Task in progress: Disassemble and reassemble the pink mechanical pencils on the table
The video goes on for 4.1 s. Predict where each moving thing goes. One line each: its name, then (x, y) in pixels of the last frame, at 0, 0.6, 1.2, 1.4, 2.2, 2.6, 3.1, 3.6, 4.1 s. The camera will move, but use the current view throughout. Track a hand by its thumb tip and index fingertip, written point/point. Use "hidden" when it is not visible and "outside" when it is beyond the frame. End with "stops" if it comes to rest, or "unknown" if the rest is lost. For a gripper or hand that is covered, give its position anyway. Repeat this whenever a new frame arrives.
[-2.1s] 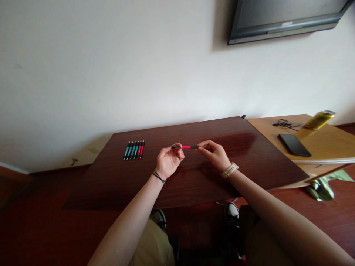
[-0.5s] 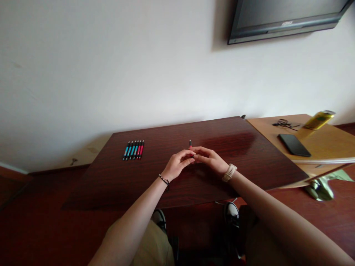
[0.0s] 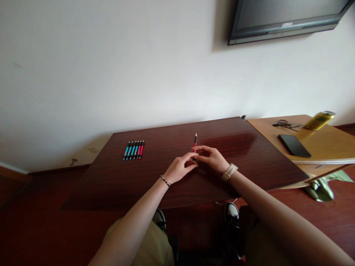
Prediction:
pink mechanical pencil: (195, 146) (218, 139) (230, 136) (229, 135) (221, 139) stops
left hand: (197, 166)/(200, 156) (196, 167)/(200, 166) (195, 167)/(199, 167) (195, 167)/(200, 167) (197, 167)/(200, 167) (196, 166)/(200, 167) (196, 167)/(200, 167) (190, 167)/(191, 168) (187, 167)/(187, 170)
right hand: (196, 158)/(192, 149) (219, 148)/(215, 142) (233, 143)/(229, 139) (231, 142)/(227, 139) (223, 143)/(218, 140) (223, 146)/(221, 139) (217, 145)/(216, 144) (194, 167)/(194, 167) (192, 171)/(191, 170)

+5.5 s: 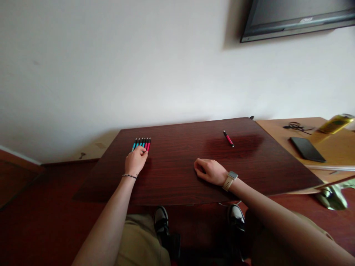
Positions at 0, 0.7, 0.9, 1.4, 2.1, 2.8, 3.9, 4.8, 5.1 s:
pink mechanical pencil: (148, 146) (148, 147) (149, 147) (172, 143) (192, 152) (193, 151) (193, 148) (189, 151) (189, 151)
left hand: (147, 152)/(146, 152) (148, 155)/(145, 157) (148, 154)/(145, 157) (164, 151)/(163, 152) (179, 154)/(178, 154) (179, 153)/(178, 155) (178, 151)/(178, 152) (176, 147)/(167, 157) (171, 146)/(175, 157)
right hand: (197, 170)/(197, 170) (197, 170)/(197, 170) (197, 170)/(197, 170) (197, 167)/(198, 168) (205, 152)/(204, 150) (205, 151)/(205, 150) (207, 149)/(207, 147) (204, 152)/(203, 149) (205, 151)/(204, 149)

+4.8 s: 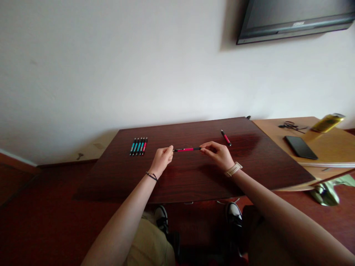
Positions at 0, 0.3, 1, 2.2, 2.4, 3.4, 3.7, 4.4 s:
left hand: (175, 146)/(166, 156) (170, 145)/(174, 155) (169, 144)/(165, 158) (162, 159)/(163, 158) (161, 157)/(162, 156) (178, 153)/(179, 152) stops
right hand: (202, 150)/(201, 148) (203, 150)/(202, 147) (209, 149)/(208, 146) stops

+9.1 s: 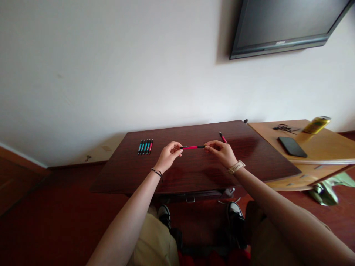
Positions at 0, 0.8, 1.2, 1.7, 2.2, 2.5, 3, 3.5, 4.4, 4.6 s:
pink mechanical pencil: (193, 147) (185, 147) (182, 146) (177, 147) (178, 148) (180, 148) (188, 150) (188, 151) (179, 152) (178, 151)
black pencil grip section with inner tube: hidden (201, 146) (203, 144) (209, 149) (211, 151) (210, 152) hidden hidden (211, 154) (211, 154)
left hand: (183, 151)/(182, 148) (176, 143)/(175, 152) (172, 143)/(172, 152) (168, 145)/(167, 154) (169, 145)/(168, 154) (170, 145)/(170, 154) (179, 146)/(178, 154) (180, 146)/(179, 154) (171, 150)/(171, 157) (173, 152)/(172, 159)
right hand: (206, 148)/(206, 146) (207, 146)/(207, 145) (211, 145)/(210, 143) (215, 149)/(215, 148) (218, 152)/(218, 152) (216, 151)/(215, 148) (203, 148)/(195, 153) (200, 149)/(193, 152) (189, 155)/(186, 155) (186, 155)/(182, 151)

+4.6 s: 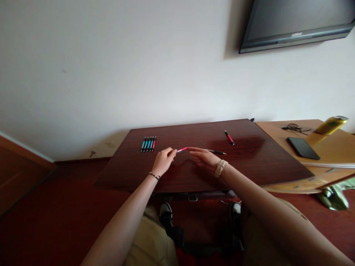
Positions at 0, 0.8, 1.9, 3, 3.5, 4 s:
pink mechanical pencil: (183, 149) (176, 155) stops
left hand: (177, 150)/(176, 157) (175, 158)/(174, 164) (174, 162)/(172, 163) (171, 161)/(171, 163) (173, 154)/(173, 155) (201, 159)/(201, 156)
right hand: (191, 153)/(186, 149) (175, 163)/(178, 149) (175, 162)/(177, 147) (181, 157)/(183, 149) (208, 151)/(204, 151) (208, 146)/(202, 150)

